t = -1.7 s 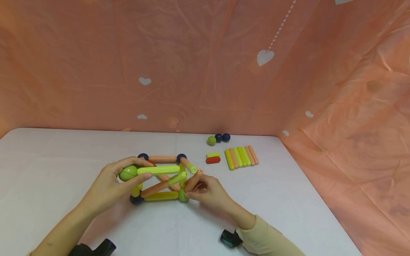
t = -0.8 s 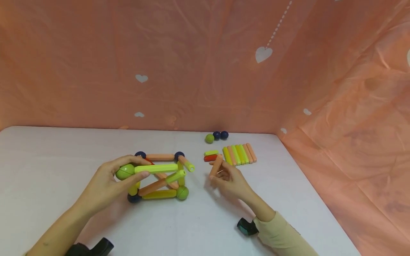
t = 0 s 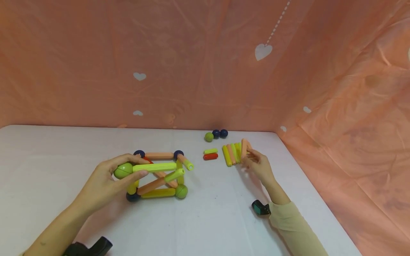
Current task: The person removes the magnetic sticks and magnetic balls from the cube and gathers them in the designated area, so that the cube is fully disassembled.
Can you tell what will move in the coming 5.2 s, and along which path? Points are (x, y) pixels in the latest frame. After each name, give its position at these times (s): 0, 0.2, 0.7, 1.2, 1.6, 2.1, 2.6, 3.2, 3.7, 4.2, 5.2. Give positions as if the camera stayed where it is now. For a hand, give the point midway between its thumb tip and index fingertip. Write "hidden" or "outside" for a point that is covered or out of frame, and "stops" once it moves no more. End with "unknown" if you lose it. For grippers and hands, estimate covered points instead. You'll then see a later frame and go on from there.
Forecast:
long peach magnetic stick: (244, 151) (245, 149) (255, 147) (254, 150) stops
short lime magnetic stick: (189, 165) (189, 165) (189, 165) (189, 165) (189, 165) (189, 165) (189, 165) (189, 158) (204, 155) (210, 160) hidden
right hand: (242, 153) (247, 150) (258, 149) (255, 150) (240, 147) (213, 153) (194, 162) (185, 162) (200, 156) (209, 160) (181, 158)

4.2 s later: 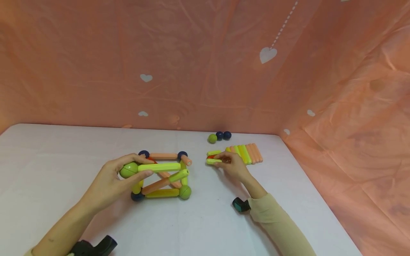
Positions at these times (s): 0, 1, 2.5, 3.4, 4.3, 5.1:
long peach magnetic stick: (186, 160) (187, 160) (212, 142) (248, 142) (261, 151) (262, 152)
right hand: (212, 161) (185, 159) (202, 147) (247, 144) (262, 152) (225, 145)

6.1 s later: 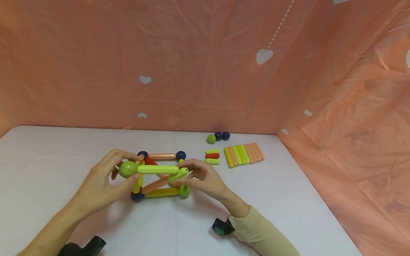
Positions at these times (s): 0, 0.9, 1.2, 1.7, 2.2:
short lime magnetic stick: (178, 175) (195, 167) (206, 166) (211, 166) (210, 165)
right hand: (176, 174) (189, 170) (204, 168) (211, 167) (210, 162)

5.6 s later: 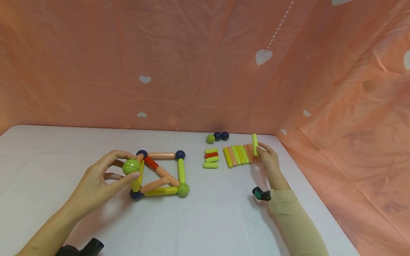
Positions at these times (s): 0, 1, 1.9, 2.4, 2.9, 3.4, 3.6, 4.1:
long lime magnetic stick: (255, 145) (260, 149) stops
long peach magnetic stick: (154, 185) (154, 185) (154, 185) (154, 185) (154, 184) (154, 174) (164, 170) (200, 162)
right hand: (256, 145) (261, 150) (192, 157) (157, 177) (140, 191) (144, 183) (154, 175) (194, 163)

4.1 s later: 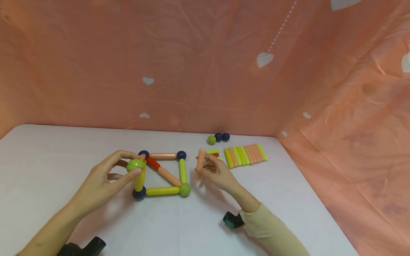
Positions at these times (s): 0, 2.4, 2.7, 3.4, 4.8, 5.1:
long peach magnetic stick: (201, 162) (234, 180) stops
magnetic stick and ball frame: (162, 174) (162, 173) (163, 175) (156, 183) (153, 183) (154, 179)
green magnetic ball: (136, 167) (137, 169) (133, 188) (124, 236) (175, 174) (181, 167)
long yellow magnetic stick: (138, 182) (140, 184) (142, 193) (146, 212) (171, 191) (177, 183)
left hand: (138, 166) (136, 156) unknown
right hand: (195, 164) (182, 179) (186, 169) (184, 163) (171, 164) (171, 156)

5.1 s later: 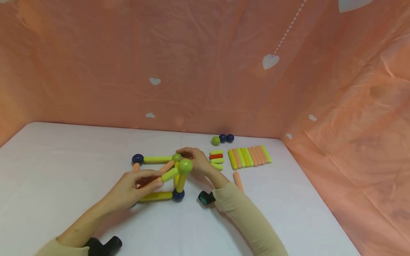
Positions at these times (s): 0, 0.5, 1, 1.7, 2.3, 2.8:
green magnetic ball: (185, 166) (186, 168) (187, 170) (196, 164) (207, 145) (201, 139)
right hand: (176, 155) (180, 167) (175, 174) (183, 166) (200, 146) (198, 140)

